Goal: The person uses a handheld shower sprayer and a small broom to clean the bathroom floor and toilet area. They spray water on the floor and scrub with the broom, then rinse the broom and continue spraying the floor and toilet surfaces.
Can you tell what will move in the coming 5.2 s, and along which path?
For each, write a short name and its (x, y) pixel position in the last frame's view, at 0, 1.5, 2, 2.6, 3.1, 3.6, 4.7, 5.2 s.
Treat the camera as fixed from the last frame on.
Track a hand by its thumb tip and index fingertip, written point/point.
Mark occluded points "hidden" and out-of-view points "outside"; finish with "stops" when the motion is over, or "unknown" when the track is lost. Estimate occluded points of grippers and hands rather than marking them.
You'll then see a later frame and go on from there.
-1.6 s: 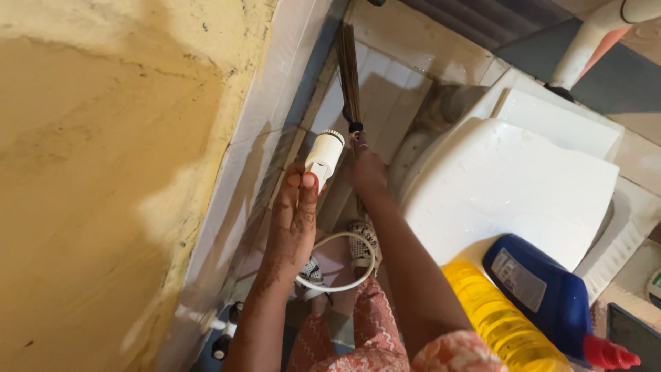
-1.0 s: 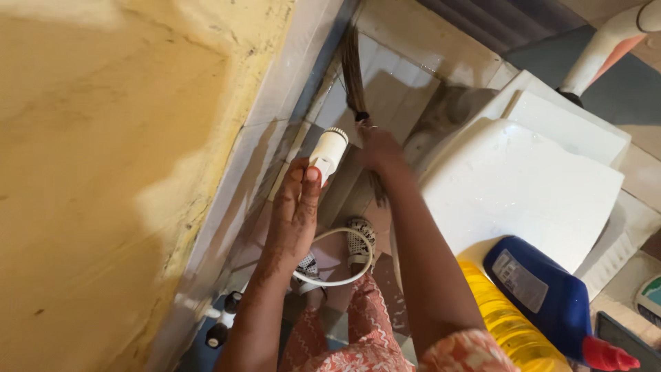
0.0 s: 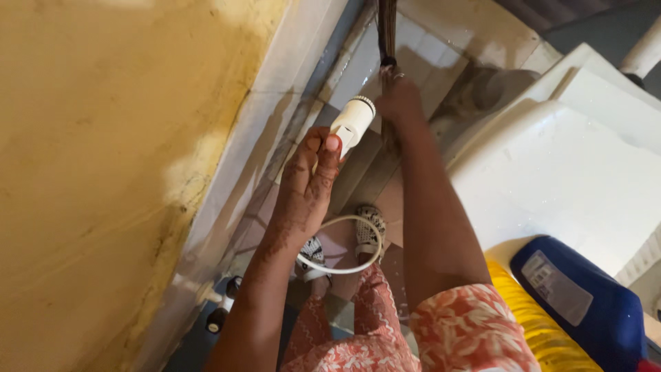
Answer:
white handheld sprayer with hose: (348, 129) (348, 129) (353, 129) (354, 129) (364, 128) (365, 132) (311, 167) (301, 198)
small brown stick broom: (388, 60) (433, 83) (402, 61) (438, 95) (416, 117) (423, 113) (354, 128) (351, 202)
left hand: (332, 137)/(339, 141) (321, 137)/(339, 139) (326, 146)/(343, 145) (326, 136)/(345, 141) (342, 140)/(351, 143) (339, 142)/(356, 143) (299, 176)/(302, 171) (283, 216)/(291, 208)
right hand: (379, 91)/(388, 70) (411, 115)/(424, 98) (387, 100)/(398, 86) (408, 113)/(429, 103) (380, 130)/(401, 122) (376, 132)/(393, 123) (339, 169)/(362, 138) (348, 253)/(358, 217)

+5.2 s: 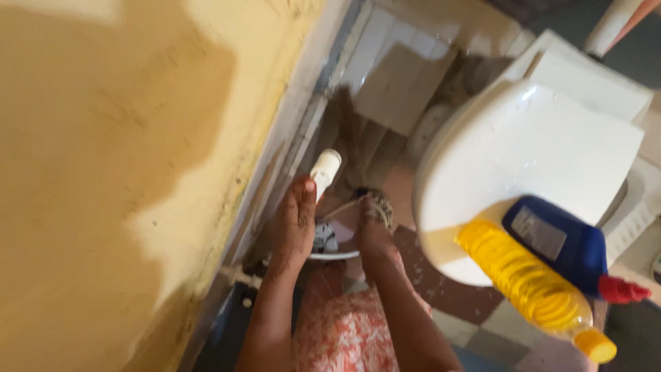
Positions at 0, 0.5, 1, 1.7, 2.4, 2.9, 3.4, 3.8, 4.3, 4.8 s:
white handheld sprayer with hose: (322, 175) (338, 178) (346, 185) (355, 179) (352, 183) (340, 197) (333, 190) (320, 198) (312, 220) (319, 250)
small brown stick broom: (360, 184) (364, 173) (371, 166) (372, 181) (372, 180) (369, 168) (369, 171) (400, 184) (374, 203) (356, 225)
left hand: (309, 188)/(313, 185) (325, 185)/(328, 184) (333, 190)/(339, 196) (344, 186)/(346, 188) (339, 194)/(344, 194) (327, 208)/(333, 207) (322, 203)/(329, 203) (310, 203)/(318, 206) (299, 224)/(313, 233) (313, 257)/(321, 256)
right hand: (361, 230)/(368, 197) (356, 216)/(368, 184) (348, 199)/(364, 191) (358, 220)/(376, 191) (360, 205)/(373, 189) (362, 201)/(370, 187) (360, 209)/(377, 180) (377, 212)/(389, 197) (359, 239)/(380, 211) (366, 253)/(372, 244)

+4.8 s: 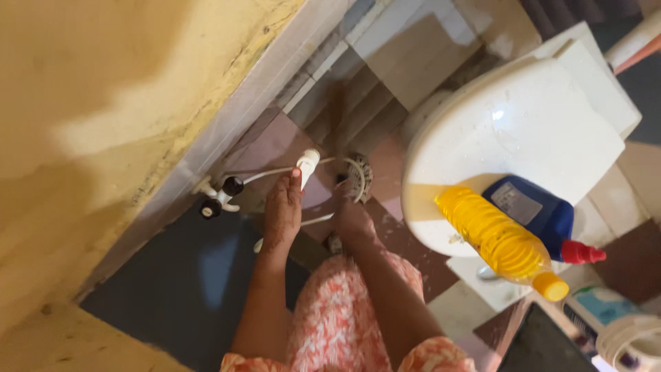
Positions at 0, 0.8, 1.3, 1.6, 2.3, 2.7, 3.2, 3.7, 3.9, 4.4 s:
white handheld sprayer with hose: (305, 168) (271, 251) (314, 262) (314, 258) (260, 290) (282, 275) (312, 228) (372, 162) (412, 111) (458, 90)
small brown stick broom: (340, 170) (325, 203) (343, 228) (381, 206) (377, 197) (372, 211) (375, 213) (375, 215) (375, 210) (376, 192)
left hand: (298, 170)/(302, 179) (259, 264)/(272, 254) (315, 273)/(313, 270) (317, 268)/(310, 259) (262, 312)/(262, 284) (285, 295)/(278, 268) (312, 251)/(301, 227) (363, 199)/(354, 164) (400, 151)/(379, 123) (471, 114)/(426, 96)
right hand: (341, 198)/(349, 194) (340, 236)/(341, 212) (373, 259)/(355, 234) (383, 236)/(395, 225) (361, 227)/(382, 205) (359, 235)/(375, 211) (368, 235)/(379, 228) (370, 232)/(378, 222) (371, 237)/(378, 217) (373, 228)/(390, 192)

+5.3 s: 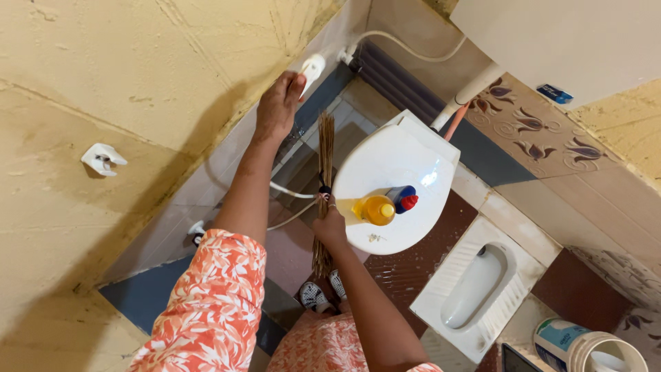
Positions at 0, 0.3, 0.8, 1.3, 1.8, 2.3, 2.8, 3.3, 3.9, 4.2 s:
white handheld sprayer with hose: (307, 76) (287, 93) (229, 174) (207, 210) (192, 279) (150, 305) (141, 319) (151, 324) (177, 317) (218, 317)
small brown stick broom: (324, 189) (325, 188) (320, 204) (305, 212) (318, 230) (320, 241) (330, 259) (318, 257) (337, 272) (331, 278)
left hand: (304, 73)/(303, 83) (283, 96)/(281, 105) (226, 173)/(228, 181) (197, 209)/(207, 212) (177, 279)/(201, 275) (136, 308)/(153, 301) (123, 327)/(156, 317) (135, 336)/(154, 322) (166, 328)/(181, 316) (205, 321)/(217, 313)
right hand: (322, 219)/(333, 192) (322, 216)/(332, 194) (317, 230)/(327, 208) (307, 234)/(308, 224) (323, 245)/(321, 241) (325, 258)/(325, 253) (334, 280)/(338, 263) (324, 279)/(326, 267) (338, 282)/(341, 287) (338, 298)/(340, 294)

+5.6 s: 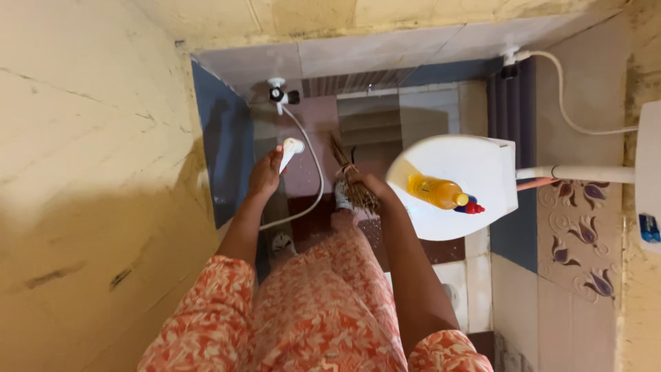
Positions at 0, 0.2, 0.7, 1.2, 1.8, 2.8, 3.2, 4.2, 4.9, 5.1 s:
white handheld sprayer with hose: (288, 152) (298, 144) (298, 147) (283, 167) (196, 122) (201, 139) (211, 165) (227, 182) (216, 165) (244, 166)
small brown stick broom: (349, 170) (354, 166) (350, 163) (323, 202) (350, 223) (339, 213) (363, 236) (375, 233) (380, 229) (379, 224)
left hand: (280, 150)/(285, 161) (290, 140)/(292, 148) (292, 141)/(296, 155) (277, 164)/(278, 174) (187, 122)/(199, 128) (194, 141)/(204, 142) (198, 167)/(213, 165) (215, 192)/(235, 187) (204, 168)/(220, 166) (234, 167)/(243, 167)
right hand: (353, 180)/(345, 184) (361, 171)/(356, 178) (361, 173)/(360, 182) (325, 220)/(329, 210) (350, 238)/(352, 236) (343, 225)/(346, 229) (367, 248)/(364, 248) (384, 242)/(379, 243) (390, 235)/(384, 238) (386, 229)/(382, 232)

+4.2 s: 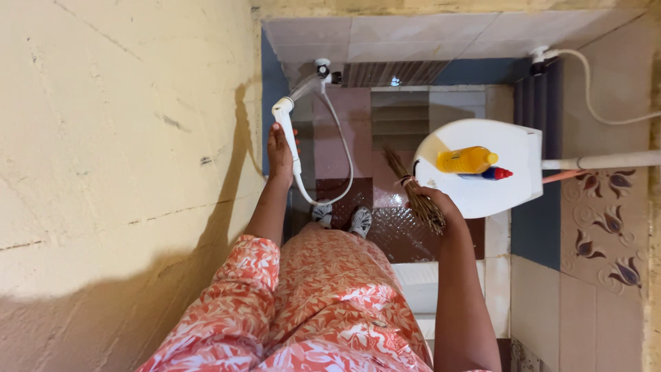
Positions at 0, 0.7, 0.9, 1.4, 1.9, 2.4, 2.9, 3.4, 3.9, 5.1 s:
white handheld sprayer with hose: (284, 122) (277, 105) (301, 107) (302, 118) (312, 143) (265, 99) (323, 143) (384, 140) (395, 104) (468, 85)
small brown stick broom: (409, 183) (415, 179) (414, 174) (420, 168) (414, 167) (415, 178) (420, 228) (442, 303) (444, 309) (426, 262)
left hand: (275, 126)/(289, 130) (269, 104)/(279, 109) (295, 104)/(298, 111) (296, 115)/(301, 124) (307, 141)/(307, 147) (257, 96)/(263, 102) (321, 134)/(319, 148) (387, 128)/(379, 142) (394, 95)/(388, 109) (472, 71)/(459, 90)
right hand: (418, 190)/(412, 195) (424, 183)/(417, 189) (421, 177)/(416, 183) (425, 171)/(418, 178) (417, 169)/(413, 176) (425, 180)/(417, 185) (432, 234)/(423, 242) (450, 310)/(439, 310) (452, 318)/(441, 316) (430, 270)/(419, 267)

